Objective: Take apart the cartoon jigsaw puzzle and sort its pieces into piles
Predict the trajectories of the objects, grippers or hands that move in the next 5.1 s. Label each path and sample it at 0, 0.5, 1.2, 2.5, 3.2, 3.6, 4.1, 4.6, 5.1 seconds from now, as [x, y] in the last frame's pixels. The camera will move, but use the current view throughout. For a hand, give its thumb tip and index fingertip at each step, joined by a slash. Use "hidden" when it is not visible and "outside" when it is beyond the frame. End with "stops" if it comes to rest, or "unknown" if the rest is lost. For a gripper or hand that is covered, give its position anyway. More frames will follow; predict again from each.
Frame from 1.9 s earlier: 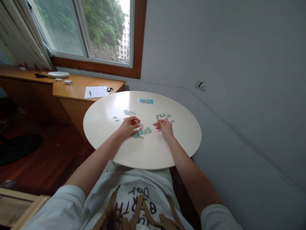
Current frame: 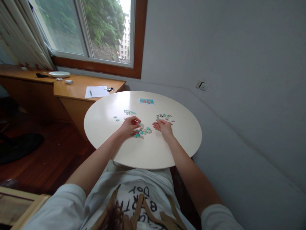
dark and yellow puzzle piece: hidden hidden hidden [157, 125] [157, 124] [158, 123] [157, 122] [158, 123] [173, 120]
right hand: [156, 120]/[157, 121] [158, 121]/[157, 120] [155, 120]/[158, 120] [158, 120]/[156, 122] [154, 123]/[155, 120] [153, 123]/[156, 119] [155, 122]/[155, 121] [154, 123]/[155, 120] [175, 120]/[173, 116]

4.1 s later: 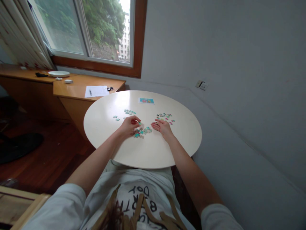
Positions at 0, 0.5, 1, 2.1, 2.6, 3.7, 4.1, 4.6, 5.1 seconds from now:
dark and yellow puzzle piece: [157, 122] [158, 122] [173, 119] [177, 124] [175, 127] stops
right hand: [156, 122]/[155, 120] [154, 122]/[155, 120] [175, 119]/[173, 116] [179, 124]/[177, 118] [152, 124]/[148, 122] [145, 127]/[142, 123] stops

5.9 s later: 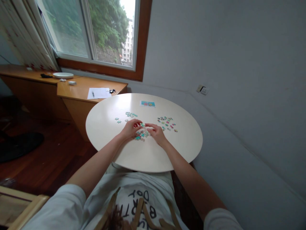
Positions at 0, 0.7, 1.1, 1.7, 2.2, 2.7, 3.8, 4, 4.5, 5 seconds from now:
teal puzzle piece: hidden hidden hidden hidden hidden hidden [140, 131] [142, 129] [147, 127] [147, 127]
left hand: [142, 126]/[142, 124] [124, 123]/[124, 122] [123, 123]/[124, 120] [131, 123]/[134, 123] [132, 124]/[135, 124] [132, 124]/[135, 124] [132, 124]/[135, 124] [132, 124]/[135, 125] [132, 125]/[135, 125] [140, 127]/[140, 128]
right hand: [147, 129]/[144, 125] [147, 129]/[144, 127] [148, 130]/[144, 128] [140, 140]/[135, 137] [141, 138]/[136, 137] [141, 139]/[136, 139] [143, 134]/[139, 132] [145, 130]/[142, 129] [149, 128]/[147, 127] [147, 128]/[148, 127]

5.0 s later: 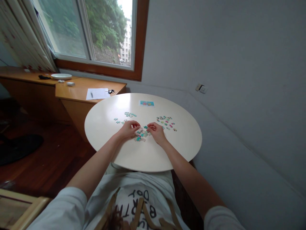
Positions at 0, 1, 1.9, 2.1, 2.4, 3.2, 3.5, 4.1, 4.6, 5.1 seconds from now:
teal puzzle piece: [146, 127] [142, 127] [128, 123] [128, 123] hidden hidden hidden hidden hidden hidden
teal patterned puzzle piece: hidden hidden hidden hidden hidden hidden hidden [137, 129] [137, 124] [137, 123]
left hand: [139, 127]/[140, 128] [140, 127]/[140, 129] [127, 123]/[125, 125] [127, 124]/[125, 125] [128, 122]/[128, 123] [133, 133]/[134, 131] [134, 133]/[135, 131] [136, 130]/[135, 130] [136, 124]/[135, 124] [137, 124]/[135, 122]

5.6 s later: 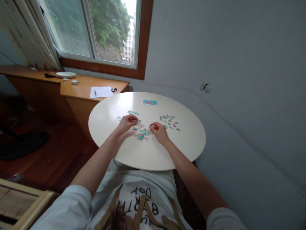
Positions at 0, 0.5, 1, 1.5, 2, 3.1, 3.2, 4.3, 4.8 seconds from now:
teal patterned puzzle piece: [139, 121] [143, 126] [146, 127] [154, 122] [162, 123] hidden hidden hidden hidden
left hand: [140, 123]/[137, 121] [143, 128]/[141, 125] [147, 131]/[145, 128] [143, 124]/[141, 123] [135, 120]/[135, 120] [132, 123]/[134, 123] stops
right hand: [150, 127]/[150, 127] [149, 127]/[147, 128] [147, 129]/[148, 130] [156, 122]/[156, 124] [163, 123]/[163, 125] [152, 128]/[151, 126] [151, 129]/[150, 127] [151, 131]/[150, 128] [153, 126]/[153, 126]

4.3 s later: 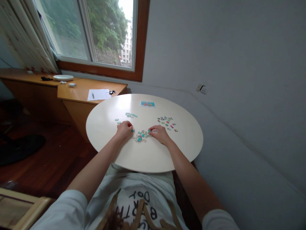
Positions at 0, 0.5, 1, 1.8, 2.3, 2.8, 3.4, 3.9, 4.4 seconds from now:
blue-green puzzle piece: [150, 130] [151, 129] [152, 127] [135, 121] [127, 118] [127, 119] [129, 120] [130, 121] [133, 121]
turquoise puzzle piece: [133, 131] [133, 131] [133, 131] [133, 131] [133, 131] [134, 130] [139, 125] [141, 123] [140, 123]
left hand: [131, 127]/[132, 128] [132, 126]/[132, 128] [134, 126]/[133, 128] [134, 119]/[134, 122] [127, 117]/[128, 119] [127, 117]/[127, 118] [128, 118]/[128, 119] [132, 120]/[129, 119] [136, 122]/[133, 123]
right hand: [149, 133]/[148, 130] [151, 128]/[151, 128] [153, 126]/[153, 127] [137, 122]/[136, 123] [131, 131]/[134, 130] [133, 131]/[135, 130] [139, 125]/[140, 125] [141, 123]/[143, 122] [140, 124]/[142, 123]

